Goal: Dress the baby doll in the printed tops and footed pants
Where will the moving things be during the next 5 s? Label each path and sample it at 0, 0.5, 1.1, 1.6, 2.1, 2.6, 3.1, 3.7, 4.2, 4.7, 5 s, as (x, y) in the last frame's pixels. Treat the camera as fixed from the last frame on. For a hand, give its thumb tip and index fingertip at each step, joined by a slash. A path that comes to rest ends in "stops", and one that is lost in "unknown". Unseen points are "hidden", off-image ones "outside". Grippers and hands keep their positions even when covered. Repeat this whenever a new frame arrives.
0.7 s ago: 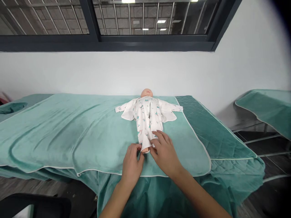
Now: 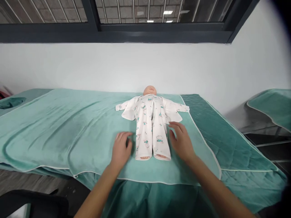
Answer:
white printed baby top: (169, 108) (169, 108) (169, 108) (169, 108) (169, 108) (168, 109) (169, 110) (159, 104) (154, 108) (151, 114) (152, 114)
left hand: (129, 140)/(133, 135) (140, 118)/(143, 119) (145, 120)/(147, 114) (141, 119)/(142, 121) (138, 128)/(138, 130) (132, 119)/(133, 121) (126, 117)/(122, 117) (123, 108)/(123, 110) (147, 101)/(149, 104) (149, 90)/(150, 92) (150, 91)/(152, 93)
right hand: (171, 132)/(167, 126) (161, 125)/(159, 121) (156, 120)/(153, 114) (156, 124)/(154, 116) unknown

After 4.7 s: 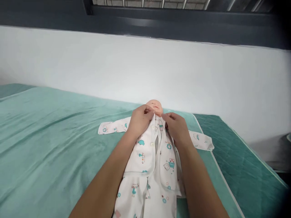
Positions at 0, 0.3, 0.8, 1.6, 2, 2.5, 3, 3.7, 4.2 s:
left hand: (154, 112)/(155, 114) (156, 114)/(157, 116) (153, 115)/(155, 114) (155, 116)/(155, 118) (156, 116)/(156, 118) (153, 118)/(156, 117) (153, 117)/(159, 117) (150, 115)/(158, 116) (150, 116)/(154, 118)
right hand: (163, 115)/(163, 122) (160, 115)/(157, 117) (159, 117)/(157, 116) (157, 119)/(157, 117) (155, 121)/(157, 120) (156, 121)/(157, 120) (161, 116)/(160, 124) (161, 116)/(158, 121) (161, 116)/(159, 122)

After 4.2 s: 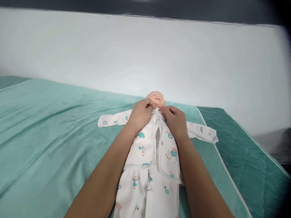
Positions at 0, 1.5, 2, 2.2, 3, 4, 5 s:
left hand: (151, 107)/(156, 110) (154, 105)/(154, 110) (154, 106)/(155, 109) (155, 107)/(157, 111) (156, 107)/(158, 110) (157, 109)/(158, 108) (159, 121)/(157, 123)
right hand: (164, 107)/(161, 113) (164, 107)/(161, 114) (160, 109)/(159, 109) (159, 109)/(158, 110) (160, 108)/(159, 109) (163, 107)/(162, 109) (163, 122)/(169, 130)

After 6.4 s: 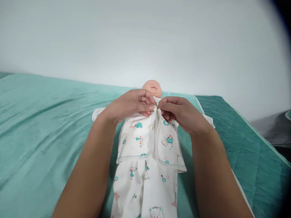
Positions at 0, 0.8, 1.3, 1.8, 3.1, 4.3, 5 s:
left hand: (156, 109)/(155, 106) (156, 110)/(156, 106) (156, 110)/(155, 105) (159, 109)/(156, 106) (156, 109)/(154, 106) (150, 114)/(155, 113) (150, 115)/(156, 112)
right hand: (159, 105)/(163, 112) (158, 105)/(160, 111) (159, 104)/(161, 110) (158, 103)/(160, 107) (156, 109)/(158, 109) (159, 110)/(160, 109) (157, 115)/(160, 113)

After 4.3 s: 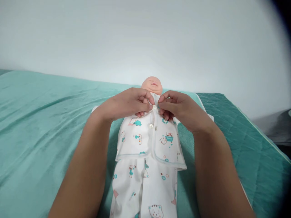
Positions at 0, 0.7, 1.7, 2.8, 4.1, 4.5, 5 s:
white printed baby top: (151, 130) (151, 130) (151, 127) (152, 122) (149, 127) (151, 121) (150, 119)
left hand: (149, 112)/(155, 110) (150, 113)/(156, 110) (152, 110)/(151, 114) (154, 131)/(153, 132) (144, 122)/(140, 122) (106, 127)/(110, 115) (85, 121)/(93, 112)
right hand: (159, 107)/(161, 106) (157, 112)/(160, 110) (155, 118)/(167, 126) (157, 137)/(159, 133) (158, 139)/(157, 128) (187, 130)/(191, 118) (188, 196)/(189, 171)

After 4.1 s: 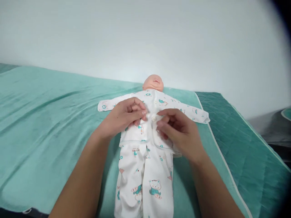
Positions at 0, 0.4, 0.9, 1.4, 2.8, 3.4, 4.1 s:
white printed baby pants: (145, 179) (145, 179) (145, 179) (145, 175) (147, 172) (143, 188) (146, 170)
left hand: (147, 110)/(144, 111) (112, 117)/(116, 108) (93, 112)/(99, 104) (113, 165)/(125, 155) outside (111, 153)/(111, 142) (130, 137)/(131, 127)
right hand: (158, 123)/(158, 116) (184, 122)/(189, 112) (182, 174)/(184, 155) (170, 178)/(173, 150) outside (190, 167)/(188, 159) (174, 136)/(172, 134)

